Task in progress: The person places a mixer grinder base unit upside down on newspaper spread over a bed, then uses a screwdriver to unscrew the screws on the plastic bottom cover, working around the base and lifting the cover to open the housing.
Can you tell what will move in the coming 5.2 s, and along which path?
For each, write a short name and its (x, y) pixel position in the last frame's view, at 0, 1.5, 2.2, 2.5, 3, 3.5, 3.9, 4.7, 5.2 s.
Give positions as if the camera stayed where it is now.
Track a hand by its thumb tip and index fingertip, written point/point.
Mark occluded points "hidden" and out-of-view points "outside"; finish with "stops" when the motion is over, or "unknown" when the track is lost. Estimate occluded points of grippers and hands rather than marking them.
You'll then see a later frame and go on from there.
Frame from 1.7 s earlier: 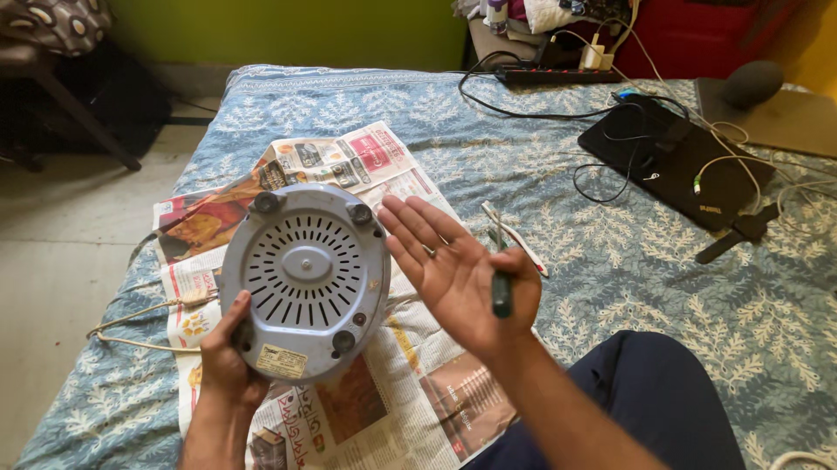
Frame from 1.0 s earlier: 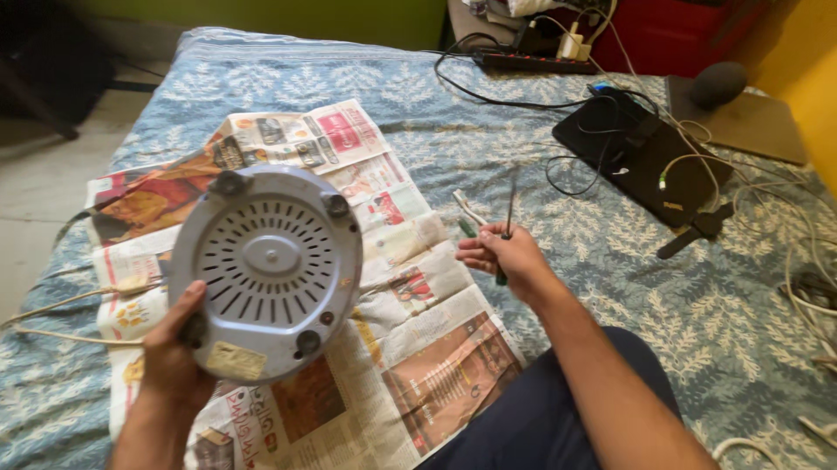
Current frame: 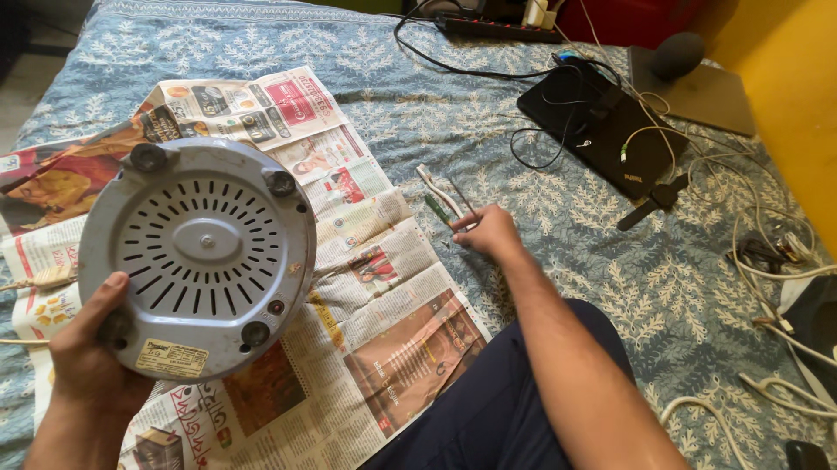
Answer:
mixer grinder base unit: (197, 257) (223, 255) (297, 302) (292, 298) (289, 260) (280, 246) (276, 252) (275, 267) (285, 273)
screwdriver with dark green handle: (471, 213) (495, 181) (375, 224) (348, 214) (374, 203) (279, 176) (303, 194) (288, 182) (273, 191)
left hand: (117, 281)/(150, 260) (145, 280)/(180, 264) (285, 286)/(224, 244) (287, 260)/(230, 230) (270, 193)/(224, 198) (258, 171)/(216, 178) (253, 179)/(212, 180) (263, 199)/(209, 181) (286, 206)/(231, 191)
right hand: (455, 237)/(457, 227) (463, 180)/(466, 189) (335, 255)/(334, 222) (315, 240)/(321, 212) (383, 229)/(377, 212) (278, 188)/(278, 155) (304, 211)/(324, 192) (287, 198)/(299, 182) (281, 204)/(283, 190)

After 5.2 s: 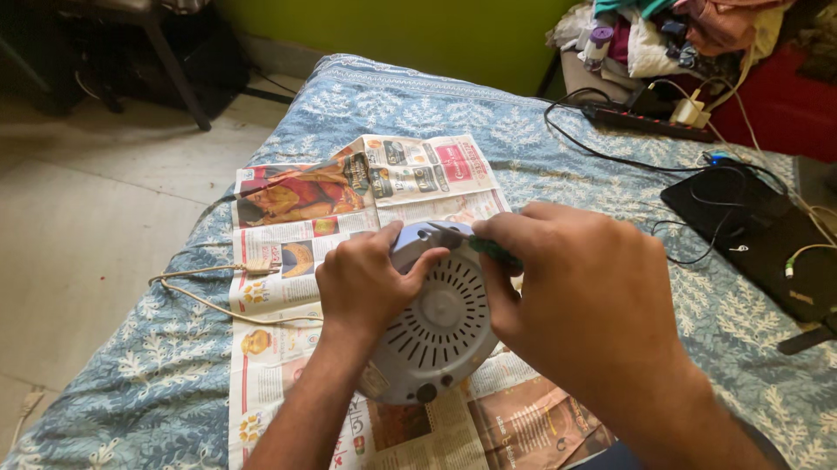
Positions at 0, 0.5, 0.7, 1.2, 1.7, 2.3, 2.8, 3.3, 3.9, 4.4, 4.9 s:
mixer grinder base unit: (429, 311) (433, 316) (433, 318) (433, 323) (431, 324) (432, 324) (433, 324) (431, 319) (443, 306) (448, 318) (444, 325)
screwdriver with dark green handle: (480, 243) (484, 259) (477, 259) (524, 256) (479, 262) (471, 260) (475, 260) (453, 255) (450, 228) (461, 244) (481, 271)
left hand: (446, 252)/(400, 230) (448, 259)/(402, 232) (447, 261)/(401, 230) (441, 264)/(397, 233) (446, 267)/(386, 207) (454, 265)/(372, 183) (457, 274)/(371, 181) (453, 258)/(371, 181) (453, 254)/(392, 218) (465, 274)/(409, 235) (464, 278)/(410, 237)
right hand: (485, 256)/(486, 244) (483, 266)/(488, 255) (472, 260)/(478, 261) (539, 244)/(530, 253) (482, 254)/(484, 266) (476, 248)/(479, 261) (479, 255)/(484, 270) (480, 284)/(497, 290) (485, 260)/(493, 261) (508, 287)/(509, 274) (514, 312)/(494, 277)

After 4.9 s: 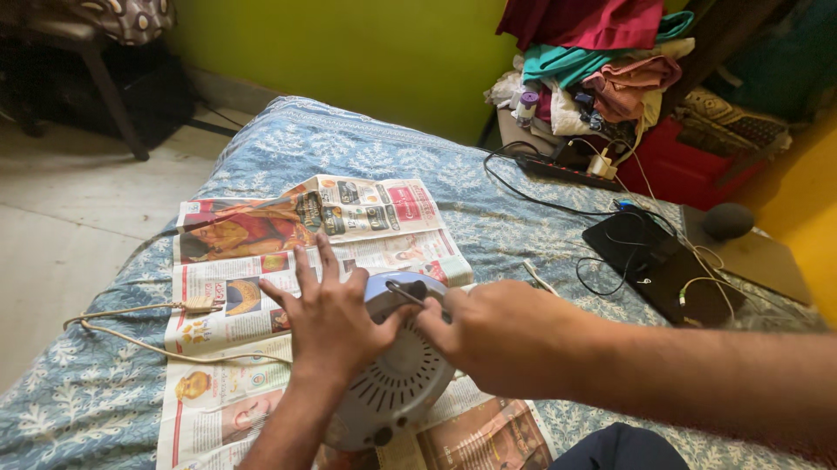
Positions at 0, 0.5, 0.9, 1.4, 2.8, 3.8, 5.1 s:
mixer grinder base unit: (392, 360) (385, 361) (386, 363) (383, 362) (393, 355) (395, 343) (390, 363)
screwdriver with dark green handle: (428, 305) (423, 307) (423, 308) (414, 308) (425, 293) (403, 274) (420, 308)
left hand: (412, 313)/(360, 274) (406, 315)/(344, 262) (406, 316)/(344, 263) (399, 319)/(343, 263) (418, 307)/(371, 286) (404, 293)/(352, 286) (405, 314)/(351, 300)
right hand: (457, 344)/(439, 311) (424, 323)/(442, 318) (422, 325)/(448, 323) (413, 328)/(440, 332) (461, 327)/(466, 312) (439, 301)/(448, 304) (438, 324)/(450, 337)

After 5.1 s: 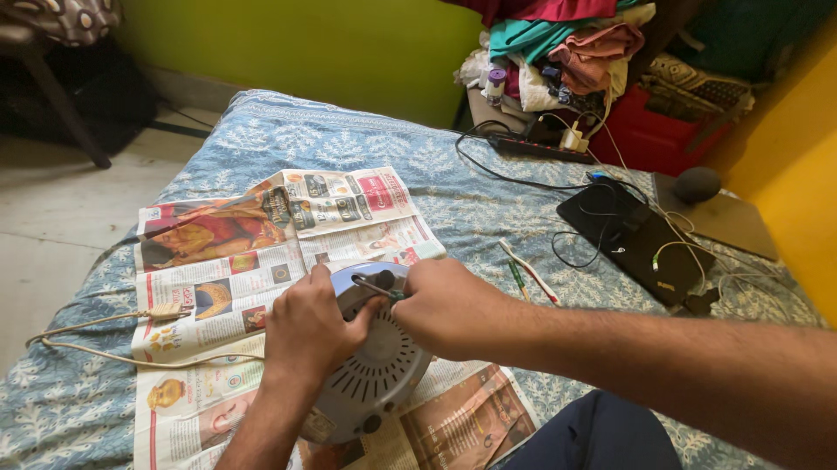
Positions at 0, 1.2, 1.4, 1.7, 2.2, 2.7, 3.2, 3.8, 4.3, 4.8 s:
screwdriver with dark green handle: (392, 295) (400, 295) (402, 299) (398, 299) (370, 281) (400, 282) (399, 310) (390, 302) (386, 297) (379, 291)
left hand: (381, 302)/(326, 293) (388, 302)/(332, 292) (387, 302)/(332, 290) (392, 306)/(340, 295) (377, 304)/(329, 288) (396, 300)/(343, 286) (380, 308)/(328, 294) (379, 312)/(327, 302) stops
right hand: (411, 309)/(426, 322) (411, 310)/(430, 322) (403, 308)/(423, 323) (401, 307)/(421, 330) (419, 328)/(413, 322) (450, 315)/(455, 308) (405, 323)/(408, 339) (401, 319)/(397, 335) (392, 314)/(407, 323) (430, 340)/(432, 334)

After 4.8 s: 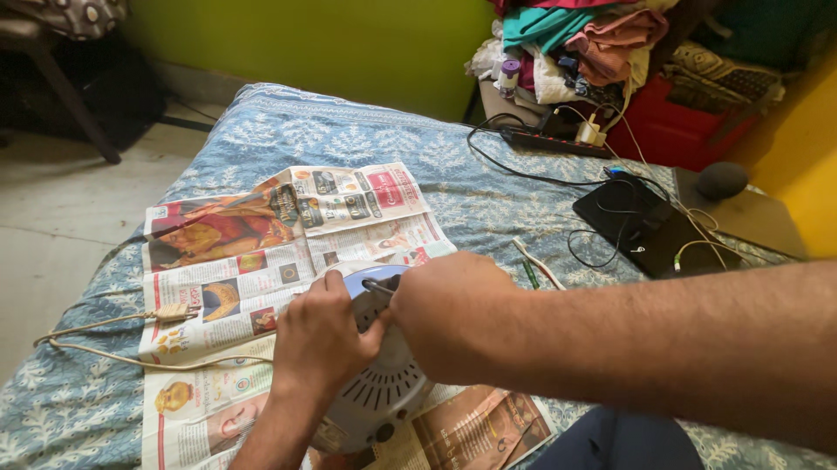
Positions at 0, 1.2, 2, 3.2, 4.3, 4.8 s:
mixer grinder base unit: (377, 359) (369, 357) (373, 358) (374, 358) (383, 342) (375, 345)
screwdriver with dark green handle: (390, 292) (449, 342) (406, 307) (402, 298) (381, 265) (418, 275)
left hand: (390, 317)/(340, 302) (373, 312)/(321, 303) (394, 314)/(339, 299) (412, 326)/(320, 239) (408, 311)/(338, 286) (404, 314)/(332, 284)
right hand: (443, 344)/(444, 338) (458, 358)/(469, 349) (417, 322)/(444, 341) (421, 325)/(436, 331) (444, 292)/(452, 278) (426, 285)/(445, 291)

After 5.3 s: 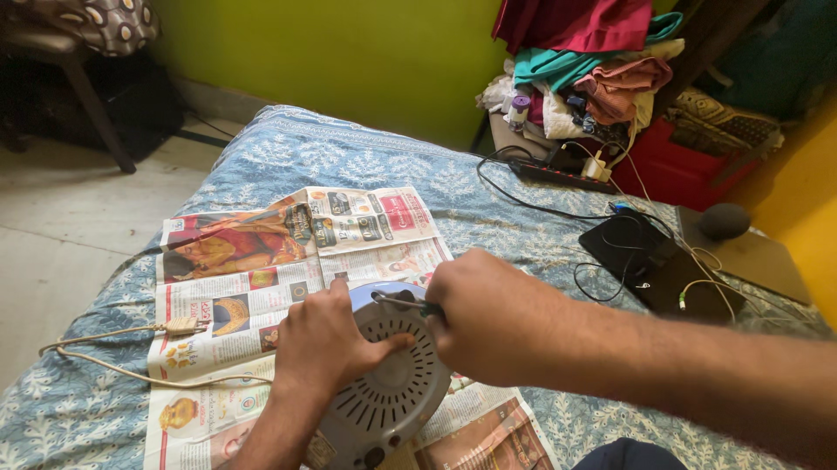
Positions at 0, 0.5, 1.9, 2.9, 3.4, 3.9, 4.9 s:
screwdriver with dark green handle: (426, 307) (414, 312) (417, 292) (431, 320) (416, 318) (404, 316) (406, 288)
left hand: (413, 343)/(344, 308) (421, 342)/(345, 303) (423, 333)/(377, 304) (401, 340)/(340, 314) (406, 343)/(341, 312) (410, 339)/(349, 310) (415, 331)/(356, 307)
right hand: (437, 324)/(448, 334) (435, 341)/(448, 349) (439, 335)/(462, 323) (446, 349)/(469, 347) (438, 352)/(457, 354) (437, 375)/(437, 374) (453, 321)/(462, 316)

